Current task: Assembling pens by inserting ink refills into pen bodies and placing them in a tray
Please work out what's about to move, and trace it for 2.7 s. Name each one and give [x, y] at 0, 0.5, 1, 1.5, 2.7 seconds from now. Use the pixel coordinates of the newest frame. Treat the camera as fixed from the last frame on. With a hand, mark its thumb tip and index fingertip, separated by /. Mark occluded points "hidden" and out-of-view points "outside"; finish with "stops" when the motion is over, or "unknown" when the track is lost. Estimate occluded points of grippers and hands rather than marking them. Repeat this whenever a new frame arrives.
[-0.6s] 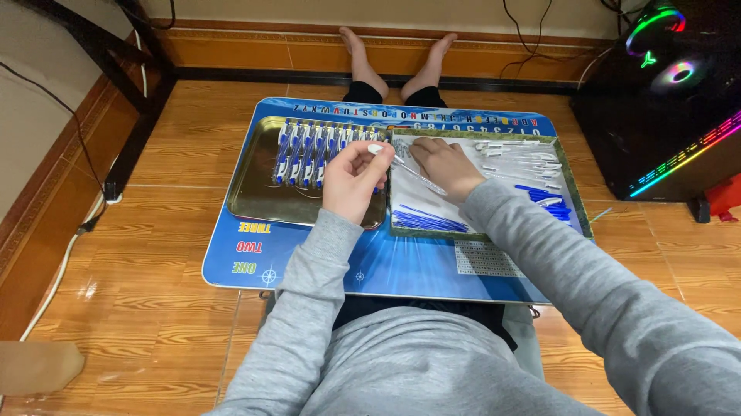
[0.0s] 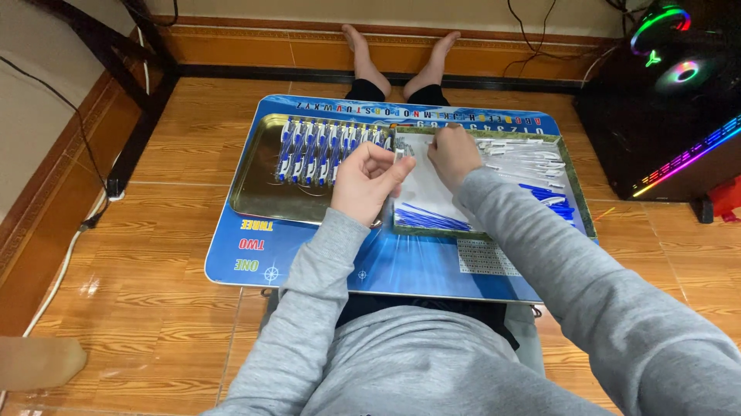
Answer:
clear pen barrel with white clip: [391, 163] [395, 174] [399, 174] [398, 172] [391, 182]
left hand: [411, 162]/[394, 162] [414, 166]/[415, 162] [419, 171]/[418, 163] [418, 167]/[417, 157] [402, 182]/[403, 180]
right hand: [432, 145]/[438, 148] [432, 171]/[427, 162] [429, 159]/[423, 152] [426, 157]/[414, 143] [444, 183]/[437, 186]

